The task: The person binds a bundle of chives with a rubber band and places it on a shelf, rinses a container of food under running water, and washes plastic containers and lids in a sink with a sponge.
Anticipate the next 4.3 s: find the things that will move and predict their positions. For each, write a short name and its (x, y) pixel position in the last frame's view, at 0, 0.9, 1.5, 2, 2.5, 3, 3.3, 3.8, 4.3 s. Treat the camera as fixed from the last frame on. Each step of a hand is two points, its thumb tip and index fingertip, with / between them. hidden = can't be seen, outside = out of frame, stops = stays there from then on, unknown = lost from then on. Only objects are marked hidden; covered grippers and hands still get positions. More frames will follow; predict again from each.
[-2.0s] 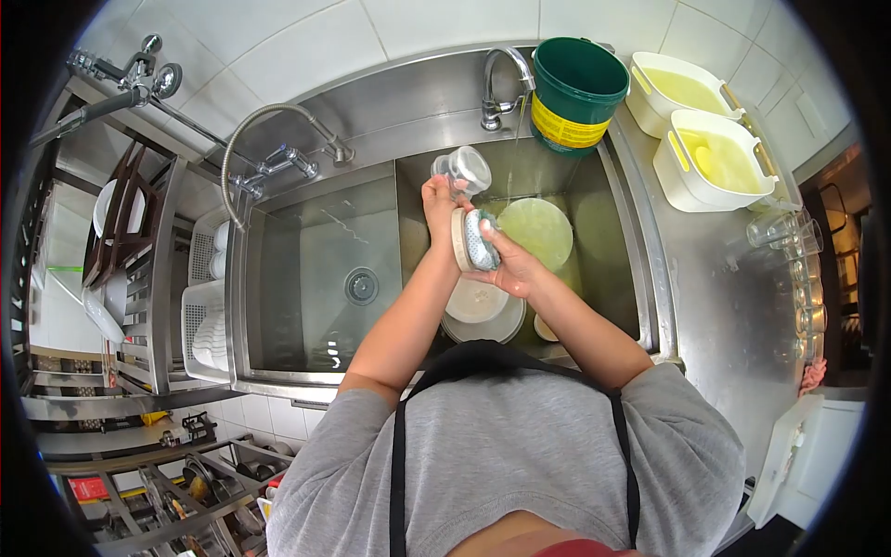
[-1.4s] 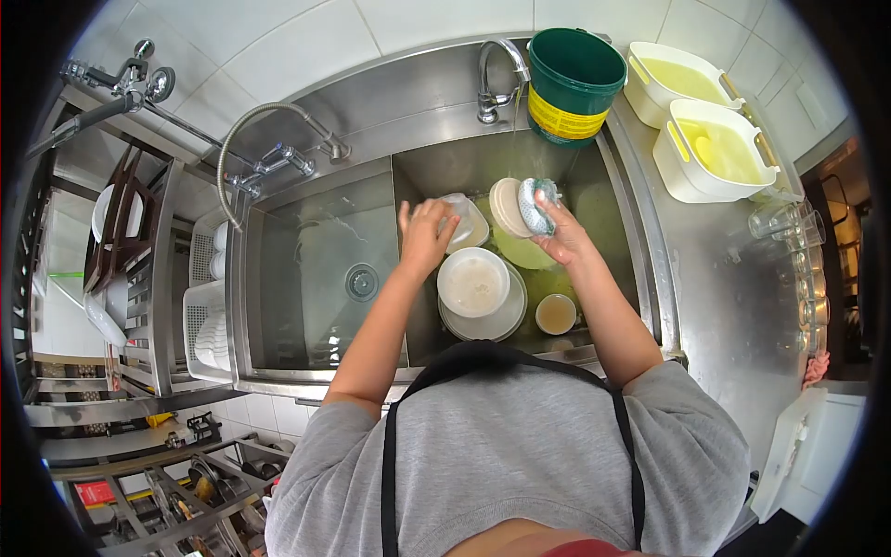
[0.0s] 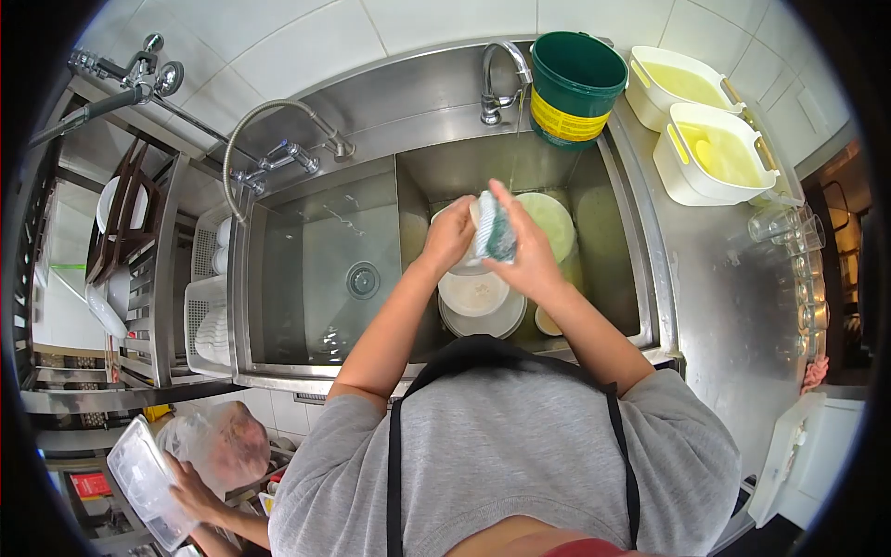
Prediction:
small clear plastic container: (466, 251) (480, 268) (483, 255) (481, 244) (513, 202) (504, 216) (494, 218) (506, 173) (539, 163)
round beige plastic lid: (473, 223) (489, 213) (481, 208) (478, 203) (523, 158) (520, 172) (514, 144) (526, 151) (574, 136)
green and white sponge: (494, 227) (500, 233) (565, 55) hidden hidden hidden hidden hidden hidden
left hand: (481, 217)/(483, 212) (471, 214)/(475, 206) (473, 218)/(467, 207) (472, 212)/(465, 202) (511, 167)/(511, 162) (505, 175)/(501, 182) (508, 203)/(501, 195) (506, 192)/(511, 187) (536, 155)/(530, 155)
right hand: (484, 253)/(498, 182) (509, 241)/(492, 225) (552, 49)/(557, 35) (514, 98)/(520, 101) (520, 116)/(518, 124) (516, 159)/(518, 151) (519, 137)/(514, 127) (524, 140)/(523, 128) (580, 120)/(572, 108)

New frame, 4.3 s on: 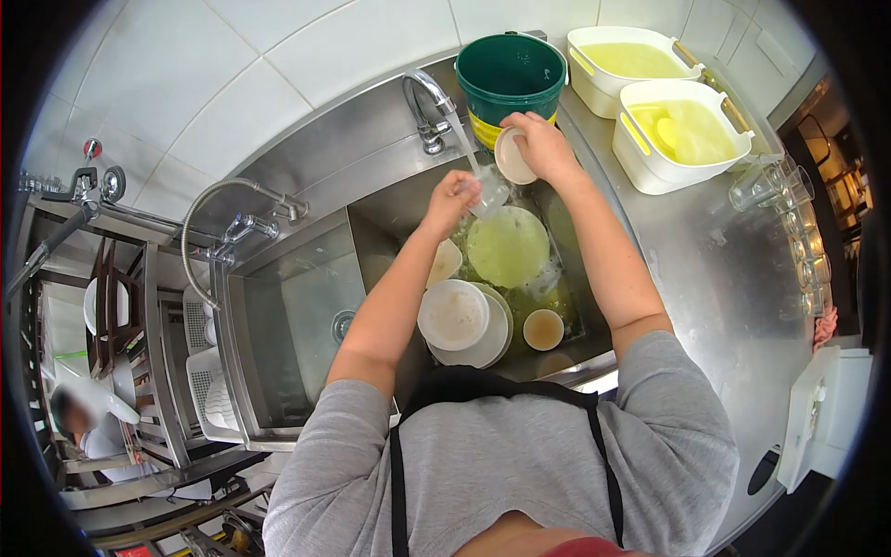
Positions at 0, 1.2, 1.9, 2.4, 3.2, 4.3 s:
small clear plastic container: (486, 191) (469, 177) (470, 206) (481, 191) (481, 210) (475, 195)
round beige plastic lid: (515, 156) (529, 189) (465, 169) (524, 168) (463, 179) (437, 144)
left hand: (480, 184)/(476, 184) (444, 168)/(451, 173) (470, 233)/(471, 217) (490, 221)/(490, 210) (477, 231)/(477, 220) (471, 216)/(471, 210)
right hand: (519, 137)/(508, 125) (531, 175)/(526, 162) (458, 150)/(454, 144) (530, 150)/(521, 140) (452, 159)/(457, 156) (448, 128)/(444, 128)

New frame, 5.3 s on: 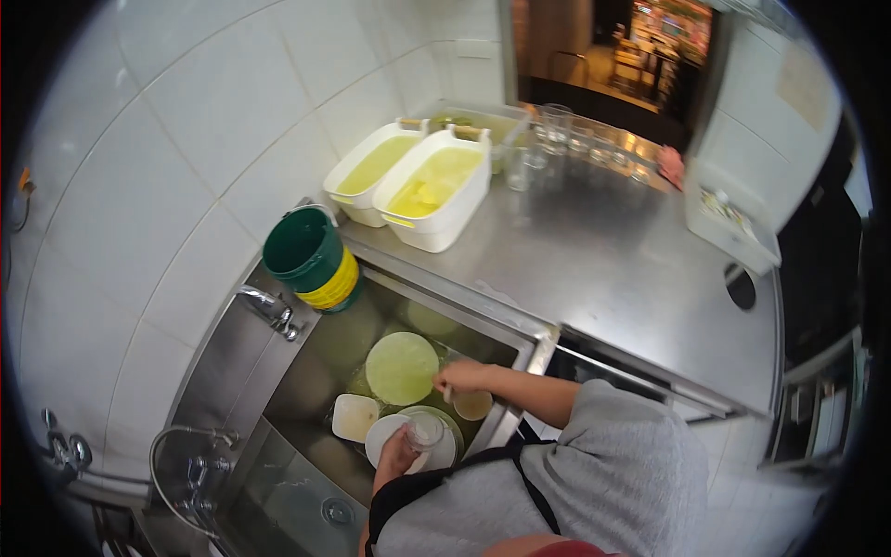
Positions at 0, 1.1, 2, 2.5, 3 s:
small clear plastic container: (422, 432) (505, 409) (716, 472) (756, 477) (784, 519)
round beige plastic lid: (447, 386) (650, 537) outside outside outside
left hand: (407, 425)/(415, 421) (515, 411)/(505, 397) (637, 486)/(632, 483) (754, 474)/(755, 473) (785, 519)/(785, 516)
right hand: (453, 389)/(445, 389) (645, 537)/(652, 535) outside outside outside

